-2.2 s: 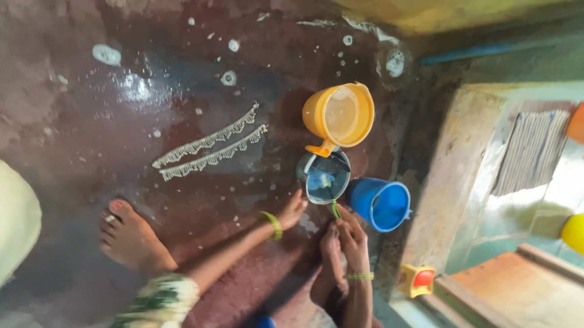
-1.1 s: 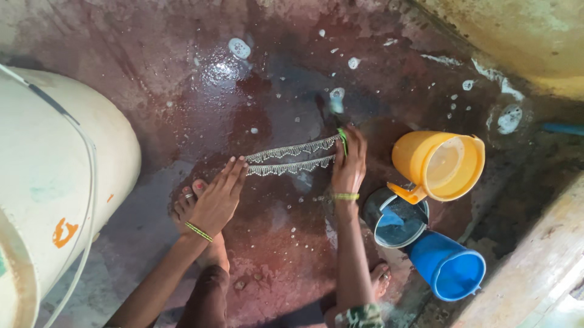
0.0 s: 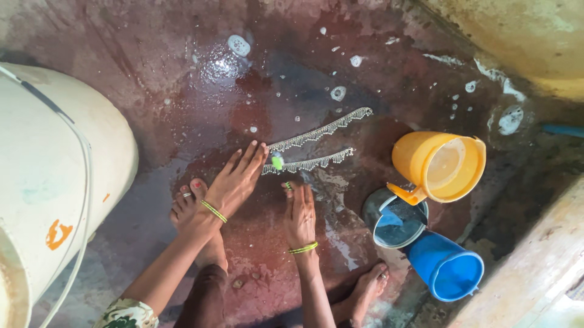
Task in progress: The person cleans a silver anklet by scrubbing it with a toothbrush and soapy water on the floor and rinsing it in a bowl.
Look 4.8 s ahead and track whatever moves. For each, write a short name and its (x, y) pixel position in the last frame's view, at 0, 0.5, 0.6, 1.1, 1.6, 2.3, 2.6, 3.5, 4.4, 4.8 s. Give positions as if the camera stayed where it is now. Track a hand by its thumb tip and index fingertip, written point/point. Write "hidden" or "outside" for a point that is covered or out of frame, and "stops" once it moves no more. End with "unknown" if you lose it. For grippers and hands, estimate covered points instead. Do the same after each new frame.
green and black toothbrush: (287, 184) (288, 172) (299, 168) (304, 161) (304, 156) (317, 155) (310, 159) (304, 165) (320, 154) (313, 157)
left hand: (247, 177)/(264, 149) (249, 177)/(261, 150) (250, 177)/(261, 152) (250, 178)/(258, 156) (251, 177)/(260, 155) (255, 174)/(260, 154) (253, 176)/(258, 155) (276, 158)/(284, 142) (270, 166)/(274, 156) (271, 164)/(275, 153)
right hand: (294, 189)/(292, 174) (300, 184)/(290, 159) (306, 181)/(295, 157) (309, 179)/(293, 153) (308, 178)/(297, 150) (321, 174)/(308, 145) (316, 173)/(303, 146) (309, 183)/(304, 153) (326, 172)/(311, 146) (322, 173)/(304, 150)

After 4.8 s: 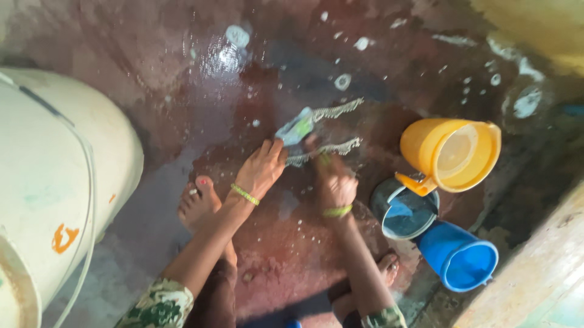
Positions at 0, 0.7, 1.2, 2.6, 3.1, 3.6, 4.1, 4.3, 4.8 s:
green and black toothbrush: (318, 149) (318, 147) (322, 143) (333, 164) (307, 163) (323, 140) (317, 144) (302, 160) (319, 129)
silver anklet: (310, 118) (311, 120) (306, 113) (305, 129) (305, 126) (301, 121) (300, 119) (299, 118) (295, 113)
left hand: (276, 158)/(279, 147) (274, 165)/(278, 153) (274, 159)/(277, 150) (267, 175)/(274, 152) (279, 178)/(282, 148) (278, 180)/(279, 147) (279, 178)/(278, 146) (280, 177)/(279, 143) (283, 181)/(278, 147)
right hand: (327, 166)/(309, 142) (328, 165)/(310, 140) (332, 160)/(313, 139) (333, 175)/(332, 151) (321, 171)/(304, 149) (332, 160)/(314, 136) (330, 158)/(308, 136) (325, 162)/(301, 142) (331, 154)/(312, 129)

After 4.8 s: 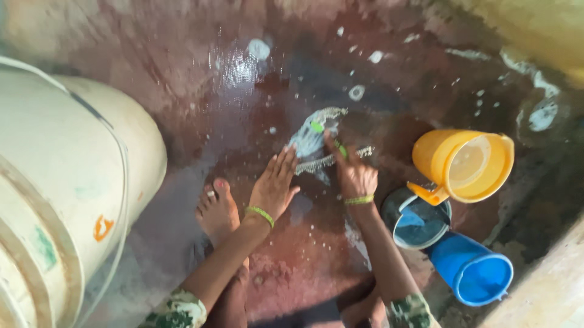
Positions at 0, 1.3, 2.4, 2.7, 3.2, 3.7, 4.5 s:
green and black toothbrush: (335, 142) (337, 150) (343, 129) (328, 157) (313, 126) (371, 95) (318, 175)
silver anklet: (311, 127) (311, 135) (315, 134) (318, 130) (311, 144) (330, 136) (339, 128)
left hand: (297, 191)/(294, 159) (298, 166)/(301, 162) (298, 164)/(301, 159) (295, 164)/(299, 160) (289, 175)/(299, 160) (272, 186)/(283, 164) (284, 186)/(290, 163)
right hand: (345, 167)/(327, 142) (347, 164)/(327, 140) (355, 145)/(333, 120) (346, 163)/(320, 146) (337, 133)/(319, 116) (381, 100)/(374, 92) (337, 184)/(320, 159)

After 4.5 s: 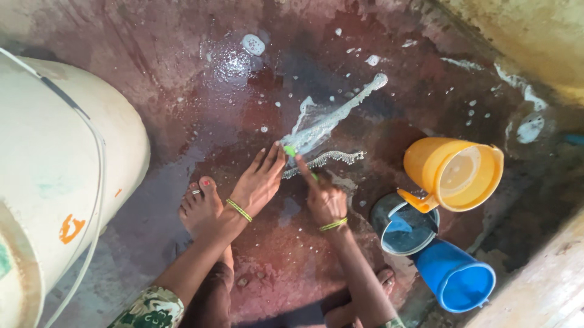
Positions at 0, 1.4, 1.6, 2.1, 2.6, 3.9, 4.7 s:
green and black toothbrush: (307, 169) (306, 165) (304, 164) (319, 162) (333, 159) (322, 173) (321, 156)
silver anklet: (329, 121) (328, 116) (329, 115) (326, 116) (327, 119) (325, 116) (319, 115)
left hand: (271, 178)/(279, 155) (289, 174)/(275, 166) (288, 173)/(274, 168) (289, 173)/(274, 165) (287, 172)/(273, 165) (270, 165)/(289, 143) (272, 178)/(273, 157)
right hand: (325, 178)/(309, 152) (324, 176)/(312, 149) (325, 175)/(309, 150) (328, 174)/(313, 148) (334, 176)/(321, 149) (321, 186)/(323, 158) (331, 170)/(321, 143)

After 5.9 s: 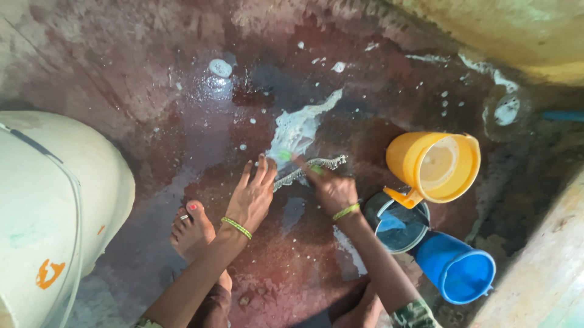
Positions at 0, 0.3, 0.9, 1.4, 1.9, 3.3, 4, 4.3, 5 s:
green and black toothbrush: (307, 165) (303, 176) (325, 144) (339, 139) (312, 156) (296, 188) (312, 160) (297, 186) (314, 141)
silver anklet: (297, 124) (298, 125) (299, 124) (302, 125) (300, 124) (297, 136) (293, 144) (293, 141) (286, 141)
right hand: (325, 172)/(298, 152) (323, 180)/(296, 162) (334, 162)/(316, 136) (345, 158)/(331, 130) (328, 170)/(305, 147) (304, 203)/(288, 176) (324, 172)/(301, 151) (313, 191)/(288, 174) (323, 153)/(301, 130)

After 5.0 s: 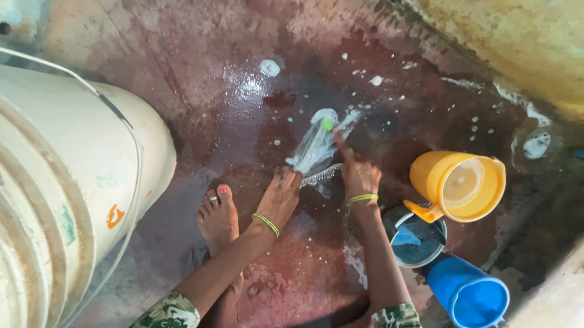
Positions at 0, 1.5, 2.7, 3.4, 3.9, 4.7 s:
green and black toothbrush: (343, 145) (324, 177) (341, 152) (323, 174) (349, 156) (327, 146)
silver anklet: (316, 143) (312, 145) (308, 151) (310, 146) (311, 148) (313, 157)
left hand: (288, 195)/(288, 178) (287, 190)/(290, 171) (293, 193)/(290, 181) (290, 195)/(290, 182) (290, 195)/(291, 181) (290, 178)/(288, 169)
right hand: (350, 158)/(333, 133) (337, 192)/(315, 168) (350, 168)/(333, 142) (343, 185)/(315, 166) (357, 170)/(341, 146) (338, 152)/(341, 141)

